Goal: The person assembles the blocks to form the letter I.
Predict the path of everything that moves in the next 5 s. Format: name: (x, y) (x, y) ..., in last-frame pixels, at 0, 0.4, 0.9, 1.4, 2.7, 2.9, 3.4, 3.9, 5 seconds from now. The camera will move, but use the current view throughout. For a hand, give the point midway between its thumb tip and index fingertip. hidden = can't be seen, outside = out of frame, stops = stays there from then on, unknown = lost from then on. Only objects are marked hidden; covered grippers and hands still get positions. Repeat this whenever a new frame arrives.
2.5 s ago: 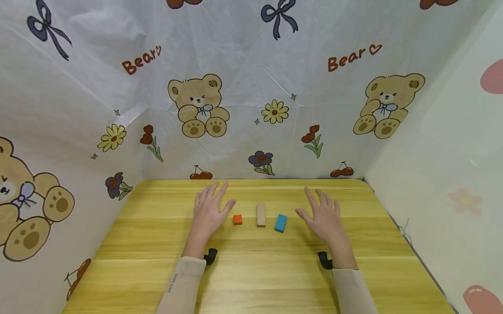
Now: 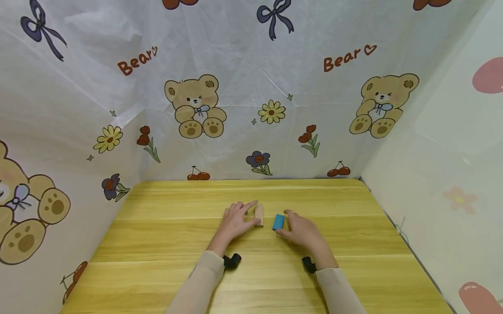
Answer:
long natural wood block: (259, 215) (259, 214) (259, 215) (258, 216) (255, 220) stops
blue rectangular block: (278, 222) (278, 222) (279, 223) (278, 223) (265, 225) (263, 228) (260, 232) (260, 233) (256, 239)
left hand: (262, 211) (262, 212) (263, 214) (262, 216) (259, 221) stops
right hand: (284, 223) (284, 224) (284, 225) (284, 225) (270, 228) (268, 232) (266, 235) (265, 237) (261, 243)

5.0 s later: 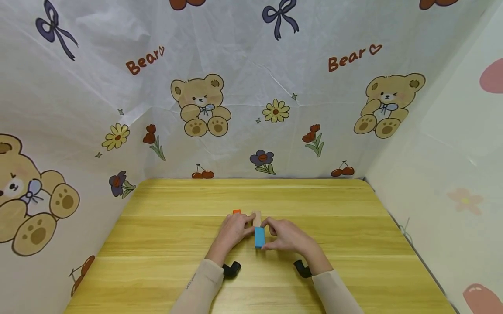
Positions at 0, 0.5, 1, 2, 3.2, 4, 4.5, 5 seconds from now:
blue rectangular block: (259, 237) (259, 240) (259, 243) (258, 245) (259, 252) stops
left hand: (260, 222) (261, 223) (261, 223) (262, 225) (263, 234) (239, 213) stops

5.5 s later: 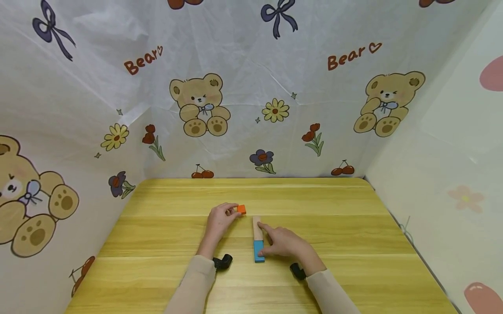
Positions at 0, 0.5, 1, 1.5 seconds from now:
orange cube block: (241, 209) (247, 207) (252, 208) (254, 210)
left hand: (243, 210) (249, 208) (254, 209) (256, 210)

